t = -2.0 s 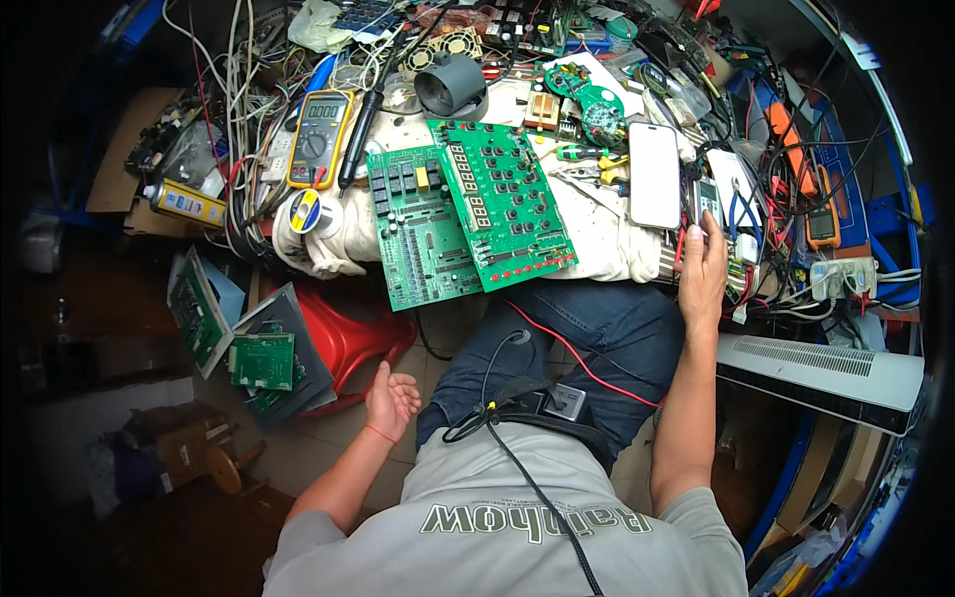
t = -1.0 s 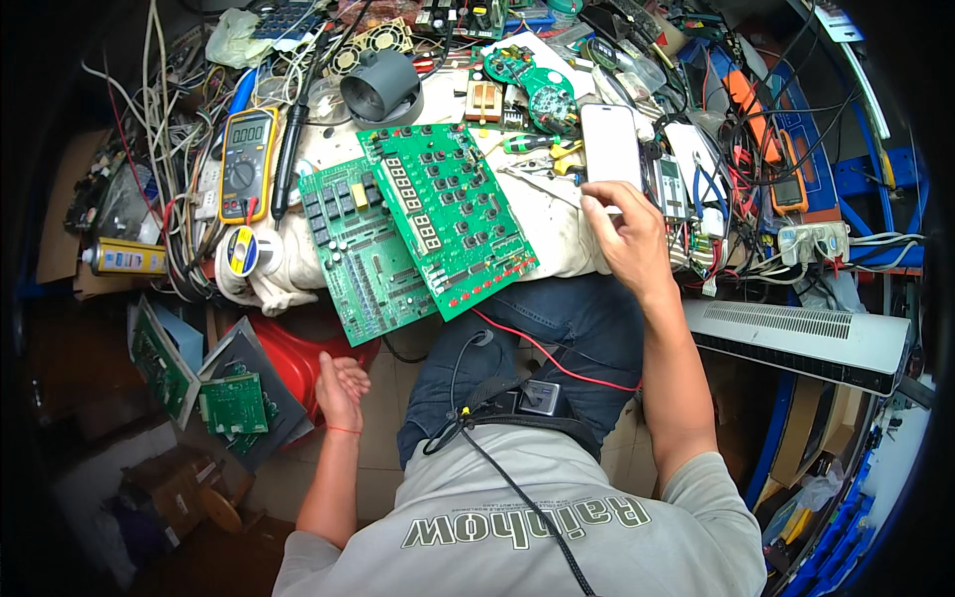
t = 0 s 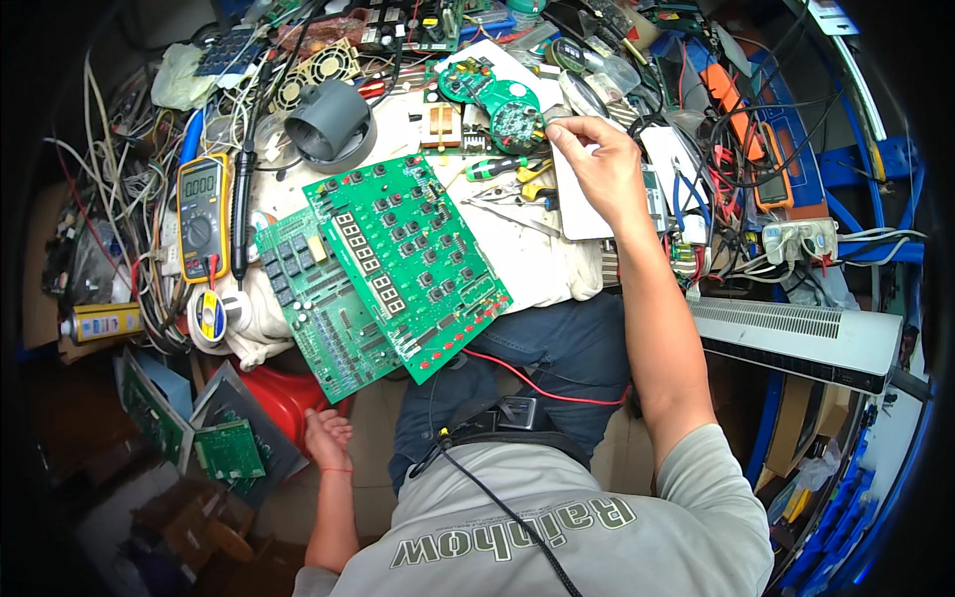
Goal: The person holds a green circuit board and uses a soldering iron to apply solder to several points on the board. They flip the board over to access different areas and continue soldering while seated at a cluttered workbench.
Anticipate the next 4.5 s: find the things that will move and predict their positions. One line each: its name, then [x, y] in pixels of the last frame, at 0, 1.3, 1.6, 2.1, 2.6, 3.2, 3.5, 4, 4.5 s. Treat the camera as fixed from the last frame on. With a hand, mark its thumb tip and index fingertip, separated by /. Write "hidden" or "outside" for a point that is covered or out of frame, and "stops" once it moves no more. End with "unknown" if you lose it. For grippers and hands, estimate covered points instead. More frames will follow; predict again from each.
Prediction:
soldering iron: hidden hidden hidden hidden hidden [620, 39] [645, 40] [633, 101] [612, 151]
thin piece of solder wire: hidden hidden hidden [441, 248] [440, 173] [373, 233] [344, 263] [304, 308] [383, 196]
left hand: [302, 408]/[331, 411] [177, 164]/[183, 175] [174, 167]/[178, 176] [424, 310]/[449, 258] [402, 204]/[431, 165] [228, 247]/[229, 223] [242, 273]/[236, 252] [284, 311]/[275, 297] [356, 199]/[346, 190]
right hand: [551, 133]/[555, 128] [605, 282]/[602, 275] [568, 282]/[567, 267] [459, 272]/[468, 250] [497, 191]/[504, 173] [620, 53]/[630, 51] [652, 49]/[657, 40] [663, 115]/[666, 80] [636, 143]/[648, 131]

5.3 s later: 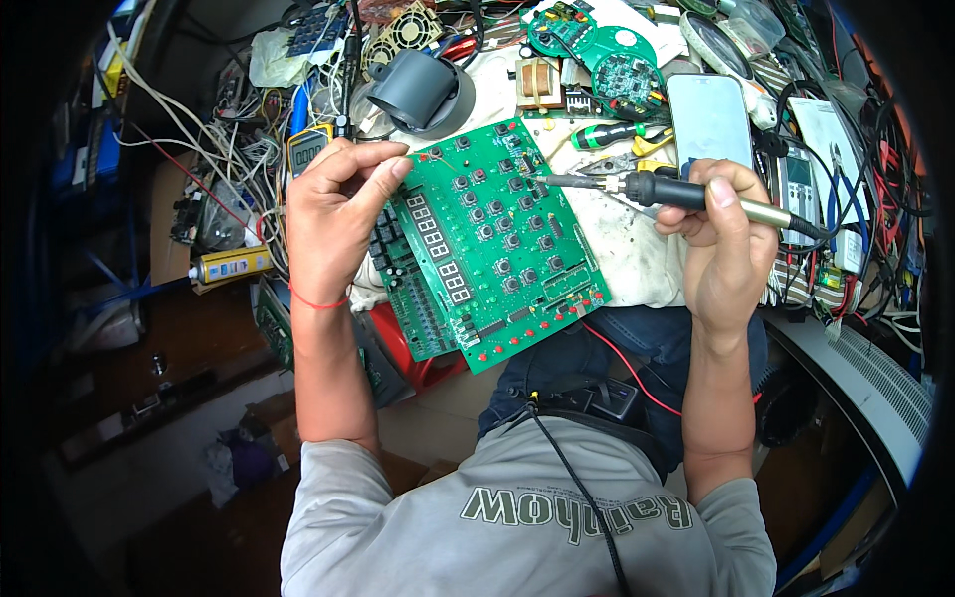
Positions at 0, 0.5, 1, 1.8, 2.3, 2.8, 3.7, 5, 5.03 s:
soldering iron: [668, 191] [675, 196] [641, 200] [621, 208] [612, 213] [648, 180] [626, 193] [599, 221] [599, 219]
thin piece of solder wire: [431, 155] [420, 168] [479, 230] [566, 250] [559, 257] [494, 163] [469, 142] hidden hidden
left hand: [405, 166]/[399, 156] [391, 170]/[387, 170] [449, 236]/[437, 229] [539, 261]/[534, 255] [535, 272]/[533, 258] [469, 174]/[466, 160] [455, 153]/[445, 149] [415, 198]/[411, 197] [415, 198]/[411, 197]
right hand: [722, 179]/[693, 168] [737, 192]/[677, 163] [666, 249]/[649, 205] [604, 263]/[626, 235] [591, 262]/[611, 241] [662, 207]/[649, 157] [617, 222]/[622, 185] [627, 260]/[606, 225] [628, 259]/[608, 223]

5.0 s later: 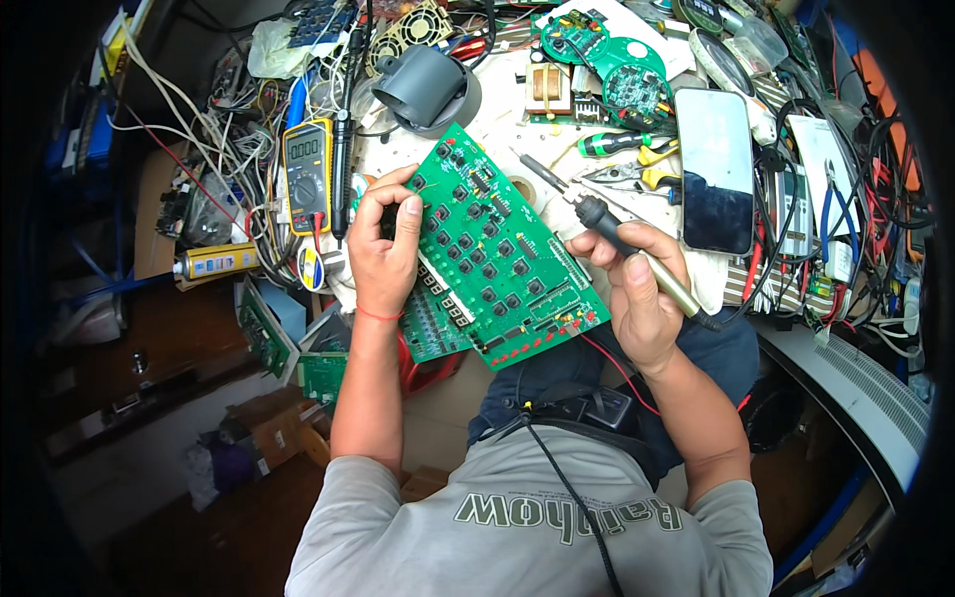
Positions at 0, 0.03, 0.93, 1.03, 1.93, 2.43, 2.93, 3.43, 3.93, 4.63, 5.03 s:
green circuit board with digit displays and buttons: [497, 248] [499, 247] [498, 254] [494, 255] [607, 157] [616, 155] [601, 158] [621, 159] [616, 171] stops
soldering iron: [607, 227] [608, 225] [643, 211] [637, 215] [744, 215] [794, 196] [738, 139] [772, 175] [769, 185] [764, 183] [793, 189]
thin piece of solder wire: hidden hidden hidden hidden hidden hidden [532, 133] [545, 103] hidden hidden hidden
left hand: [417, 198]/[412, 196] [417, 198]/[412, 196] [424, 167]/[428, 161] [428, 156]/[431, 151] [501, 61]/[507, 64] [530, 76]/[527, 80] [515, 132]/[506, 128] [531, 109]/[531, 111] [538, 198]/[540, 185] [521, 246]/[531, 240] [509, 206]/[502, 200]
right hand: [634, 266]/[614, 231] [636, 265]/[616, 229] [642, 252]/[638, 228] [623, 267]/[634, 237] [675, 267]/[736, 260] [736, 213]/[766, 207] [701, 175]/[714, 143] [716, 190]/[739, 179] [717, 197]/[740, 188] [716, 197]/[738, 186] [767, 216]/[789, 178]

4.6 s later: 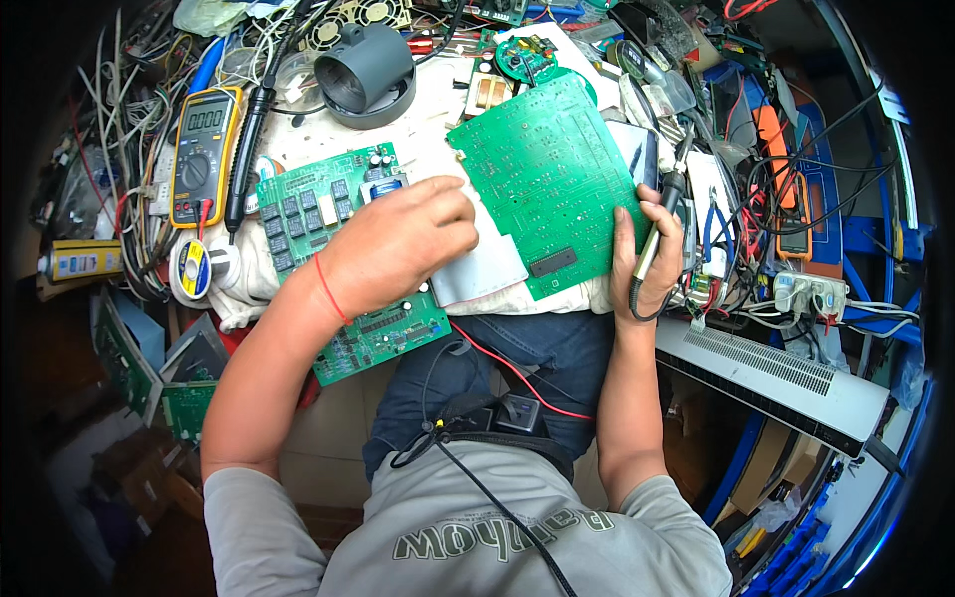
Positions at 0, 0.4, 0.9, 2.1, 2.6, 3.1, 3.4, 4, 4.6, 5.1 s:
soldering iron: [667, 201] [695, 206] [603, 213] [555, 240] [552, 239] stops
left hand: [445, 248]/[459, 241] [440, 205]/[433, 198] [453, 178]/[446, 175] stops
right hand: [621, 211]/[646, 202] [672, 226]/[691, 198] [603, 235]/[608, 193] [551, 254]/[563, 231] [549, 254]/[559, 229] [551, 252]/[562, 229] [550, 251]/[561, 227] [551, 248]/[562, 224] stops

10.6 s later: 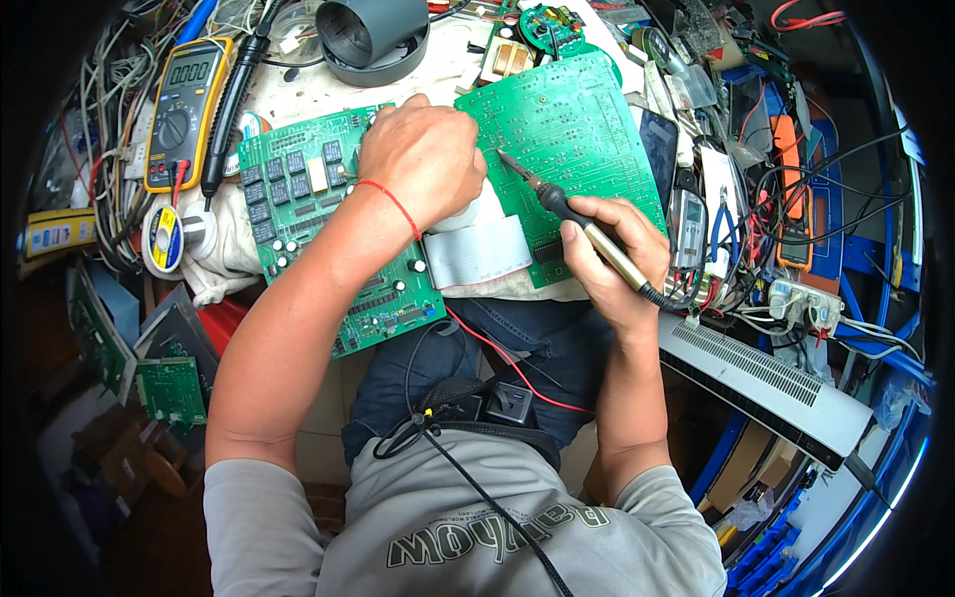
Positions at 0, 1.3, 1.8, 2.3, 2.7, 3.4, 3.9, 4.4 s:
soldering iron: [569, 213] [569, 213] [567, 214] [579, 209] [588, 205] [629, 201] stops

